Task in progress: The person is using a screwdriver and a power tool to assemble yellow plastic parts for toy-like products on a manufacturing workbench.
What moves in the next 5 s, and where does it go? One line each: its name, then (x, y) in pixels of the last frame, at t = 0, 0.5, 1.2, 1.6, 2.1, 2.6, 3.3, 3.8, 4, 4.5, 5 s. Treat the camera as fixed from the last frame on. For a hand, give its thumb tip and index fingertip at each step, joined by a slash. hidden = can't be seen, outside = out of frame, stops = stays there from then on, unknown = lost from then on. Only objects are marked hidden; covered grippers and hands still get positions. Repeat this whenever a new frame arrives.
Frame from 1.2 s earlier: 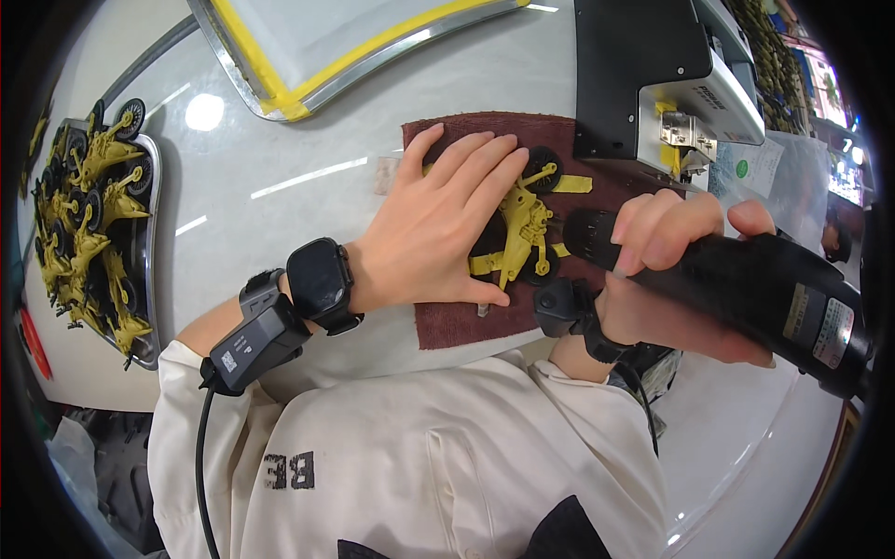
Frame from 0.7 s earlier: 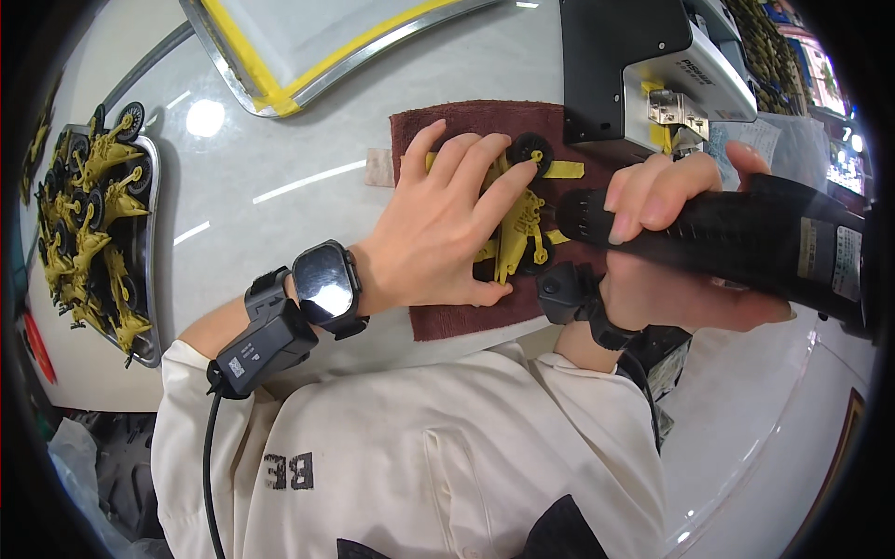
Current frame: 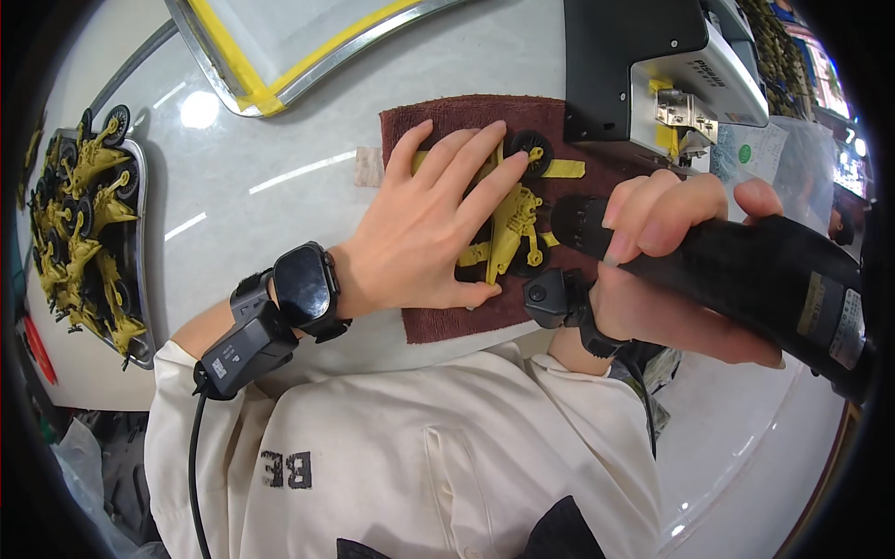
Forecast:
yellow toy motorcycle: (510, 218) (512, 213) (515, 206) (537, 250) (485, 288) (381, 323) (430, 324) (417, 277) (411, 274) (376, 273) (360, 270)
black electric screwdriver: (706, 266) (703, 266) (703, 239) (724, 297) (750, 311) (699, 176) stops
small black plastic handlebar piece: hidden hidden hidden hidden hidden hidden (619, 267) (513, 210) (502, 207) (517, 252) (492, 279)
right hand: (768, 391)/(763, 170) (757, 399)/(749, 183) (772, 314)/(758, 179) (792, 383)/(815, 271) (797, 388)/(808, 282) (662, 245)/(710, 207) (600, 302)/(581, 244) (493, 226)/(479, 175) (487, 224)/(477, 169) (467, 252)/(468, 228) (451, 277)/(445, 262)

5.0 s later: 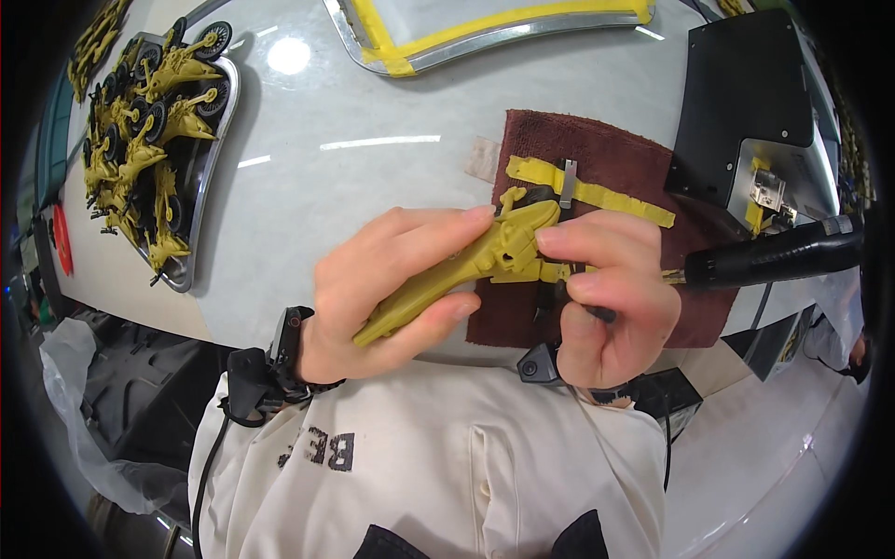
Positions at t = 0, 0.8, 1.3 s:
yellow toy motorcycle: (468, 263) (460, 365) (460, 385)
small black plastic handlebar piece: (594, 307) (519, 342) (527, 362)
left hand: (469, 297)/(481, 209) (465, 371)/(497, 296) (472, 377)/(512, 335)
right hand: (552, 294)/(561, 281) (501, 352)/(497, 335) (505, 363)/(503, 349)

